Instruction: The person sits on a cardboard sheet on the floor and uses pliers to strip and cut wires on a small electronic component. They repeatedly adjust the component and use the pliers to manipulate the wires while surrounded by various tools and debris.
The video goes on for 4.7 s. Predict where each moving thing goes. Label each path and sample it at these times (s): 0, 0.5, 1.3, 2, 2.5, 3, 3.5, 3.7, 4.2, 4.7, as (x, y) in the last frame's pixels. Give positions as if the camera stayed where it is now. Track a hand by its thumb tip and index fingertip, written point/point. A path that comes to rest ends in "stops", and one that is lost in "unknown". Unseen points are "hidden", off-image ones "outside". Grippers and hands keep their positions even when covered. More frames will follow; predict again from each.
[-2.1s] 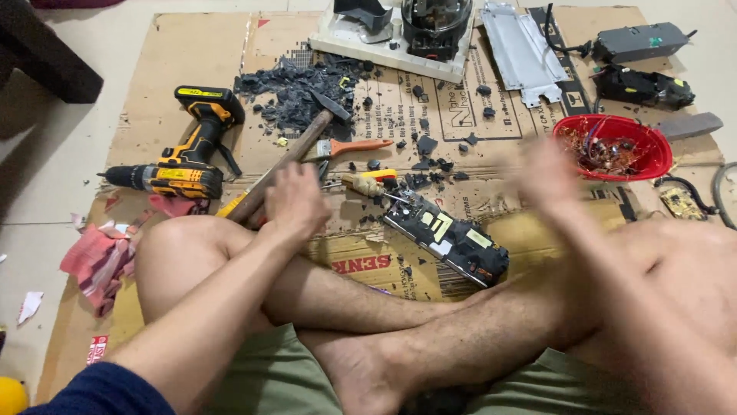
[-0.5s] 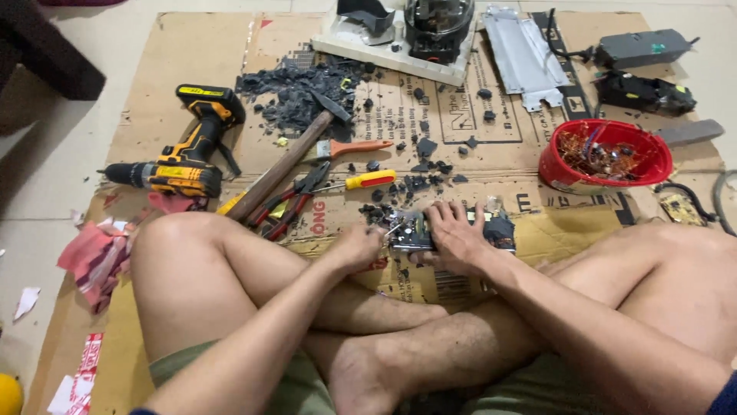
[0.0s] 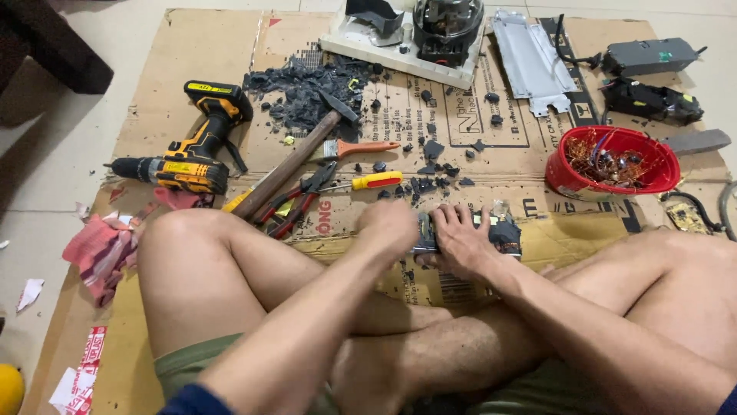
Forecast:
black electronic circuit module: (458, 233) (457, 233) (453, 232) (442, 232) (443, 238) (445, 239) (443, 238) (445, 238) (447, 236) (438, 233)
screwdriver with tan handle: hidden hidden (382, 233) (344, 235) (345, 235) (346, 234) (345, 234) (346, 233) (346, 236) (346, 241)
left hand: (412, 235)/(402, 241) (395, 229)/(395, 250) (390, 242)/(383, 247) (341, 242)/(337, 237) (338, 238)/(333, 237) (339, 240)/(332, 240) (339, 241)/(333, 240) (339, 244)/(333, 242) (340, 243)/(332, 241) (339, 243)/(338, 244)
right hand: (426, 261)/(434, 218) (419, 259)/(432, 218) (412, 251)/(430, 211) (407, 223)/(408, 220) (404, 219)/(398, 214) (406, 219)/(400, 219) (415, 212)/(406, 214) (412, 219)/(408, 216) (412, 224)/(412, 219) (413, 209)/(411, 206)

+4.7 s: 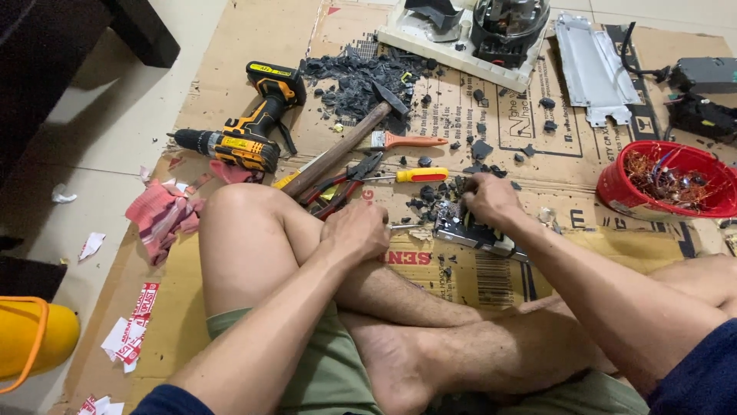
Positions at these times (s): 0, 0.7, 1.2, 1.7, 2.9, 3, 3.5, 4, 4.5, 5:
black electronic circuit module: (481, 232) (489, 232) (497, 233) (502, 230) stops
red and black pliers: (346, 184) (363, 179) (408, 208) (415, 210) (416, 232) (420, 235) (418, 209) (402, 209) stops
screwdriver with tan handle: (389, 228) (417, 227) stops
left hand: (385, 228)/(382, 230) (362, 192)/(344, 173) (392, 205)/(388, 204) (403, 209)/(394, 204) (443, 231)/(441, 239) (445, 231)/(442, 238) (397, 209)/(391, 208) (383, 208)/(380, 203) (394, 211)/(387, 207) (391, 209)/(388, 210)
right hand: (459, 205)/(456, 201) (452, 215)/(453, 214) (450, 246)/(485, 201) (461, 243)/(483, 208) (467, 247)/(484, 204) (469, 247)/(484, 203) (461, 247)/(484, 207) (445, 212)/(453, 211) (447, 203)/(452, 207) (466, 244)/(499, 202)

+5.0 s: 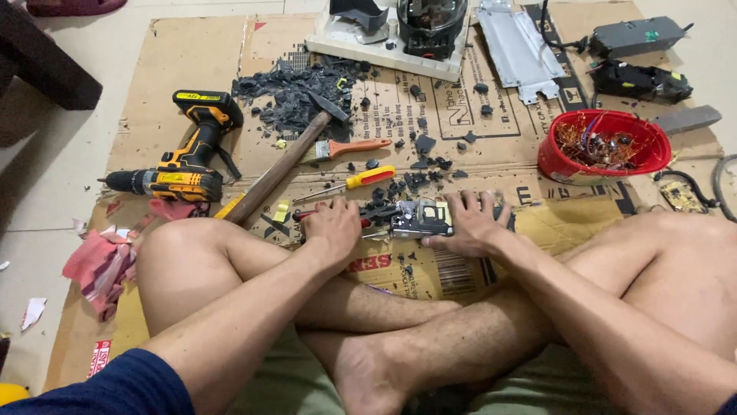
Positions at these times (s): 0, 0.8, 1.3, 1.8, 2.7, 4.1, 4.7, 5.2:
red and black pliers: (359, 216) (365, 216) (372, 216) (360, 238) (382, 240) (412, 229) (410, 245) (368, 215)
left hand: (345, 219)/(343, 220) (351, 231)/(347, 227) (365, 219)/(356, 220) (382, 229)/(381, 233) (397, 237)/(389, 236) (403, 275)/(391, 257) (372, 269)/(383, 251) (340, 242)/(373, 205)
right hand: (419, 243)/(445, 195) (424, 240)/(448, 199) (423, 239)/(448, 202) (423, 234)/(450, 200) (428, 234)/(452, 200) (438, 178)/(429, 185) (440, 224)/(436, 226) (454, 238)/(450, 233)

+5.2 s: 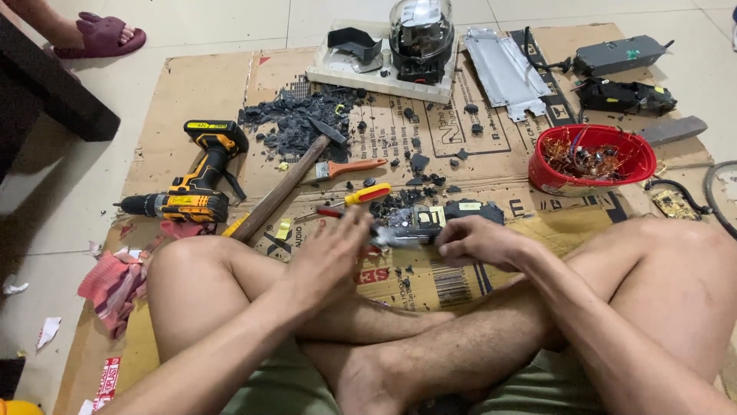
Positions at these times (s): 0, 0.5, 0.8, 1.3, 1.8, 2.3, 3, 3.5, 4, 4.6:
black electronic circuit module: (443, 221) (443, 221) (439, 224) (440, 228) (450, 225) (450, 241) (464, 249) (457, 239) (460, 236) (460, 231)
red and black pliers: (363, 228) (275, 199) (287, 216) stops
screwdriver with tan handle: (340, 260) (340, 260) (355, 252) (377, 253) hidden hidden hidden hidden hidden hidden
left hand: (335, 254)/(366, 219) (298, 218)/(276, 204) (349, 267)/(346, 258) (384, 266)/(380, 268) (407, 265)/(404, 272) (401, 250)/(398, 254) (430, 233)/(413, 239) (410, 230)/(406, 230) (404, 251)/(403, 247) (410, 245)/(410, 245)
right hand: (444, 248)/(441, 244) (549, 144)/(578, 135) (412, 237)/(422, 198) (414, 255)/(431, 206) (422, 257)/(435, 213) (416, 247)/(442, 223) (427, 248)/(444, 223) (417, 246)/(443, 217) (417, 251)/(441, 203) (416, 248)/(444, 214)

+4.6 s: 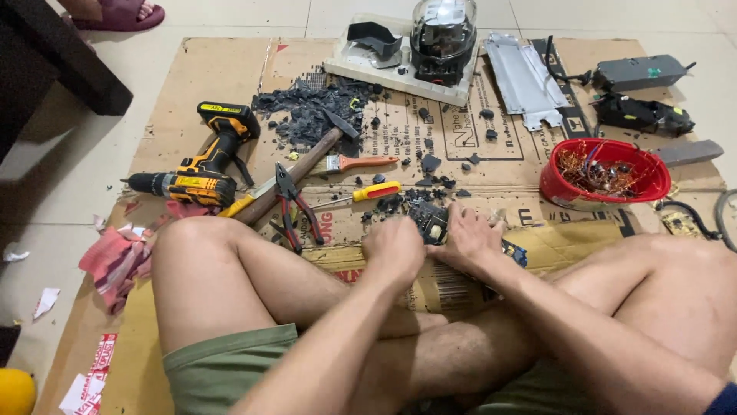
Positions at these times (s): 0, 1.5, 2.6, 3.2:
black electronic circuit module: (465, 236) (447, 251) (452, 242) (460, 259)
left hand: (415, 246)/(415, 246) (404, 257)/(408, 244) (406, 265)/(412, 253) (421, 227)/(413, 238)
right hand: (421, 250)/(452, 218) (413, 216)/(431, 202) (422, 227)/(426, 218) (427, 217)/(428, 214)

